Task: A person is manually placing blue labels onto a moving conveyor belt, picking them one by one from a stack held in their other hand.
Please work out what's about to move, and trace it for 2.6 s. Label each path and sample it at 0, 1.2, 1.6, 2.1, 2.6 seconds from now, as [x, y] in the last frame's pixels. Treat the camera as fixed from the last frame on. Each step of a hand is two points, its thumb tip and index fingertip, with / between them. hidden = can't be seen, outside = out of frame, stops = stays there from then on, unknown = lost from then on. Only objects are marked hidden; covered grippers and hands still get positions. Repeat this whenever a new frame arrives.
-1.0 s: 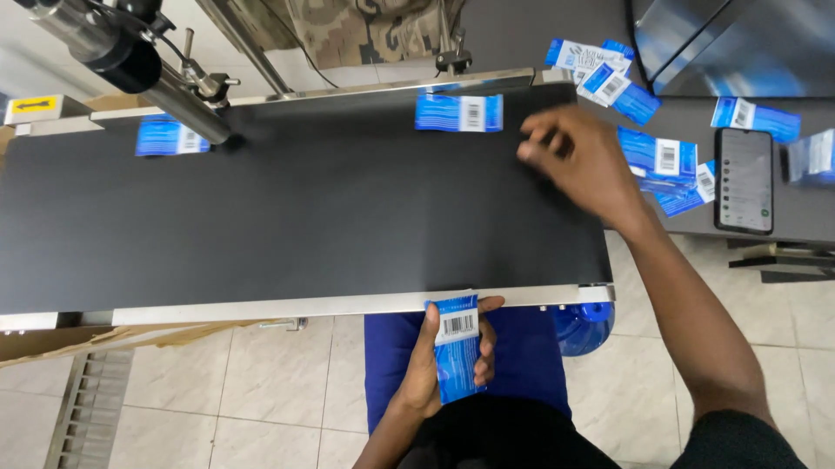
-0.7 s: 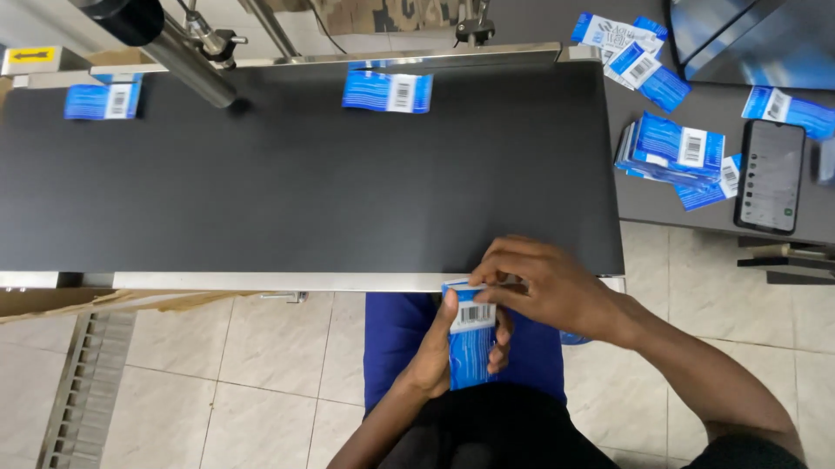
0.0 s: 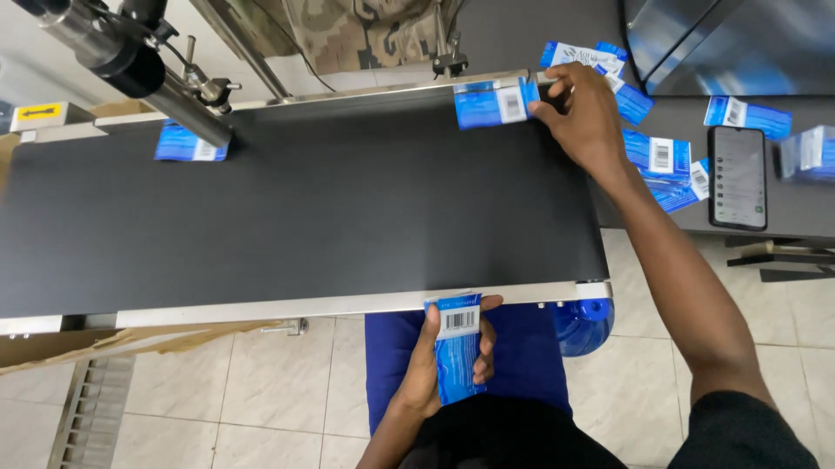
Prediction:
stack of blue labels: [458, 349] [455, 348] [456, 344] [482, 353] [481, 352]
blue barcode label: [496, 103] [199, 148] [199, 148] hidden hidden
blue barcode label: hidden [489, 140] [428, 119] stops
blue barcode label: hidden hidden hidden [488, 334] [496, 181]
left hand: [432, 307]/[500, 300] [434, 309]/[496, 301] [434, 304]/[500, 297] [463, 312]/[509, 342] [468, 314]/[523, 308]
right hand: [535, 105]/[546, 76] [516, 132]/[523, 107] [499, 213]/[496, 198] [492, 305]/[489, 302] [518, 167]/[514, 151]

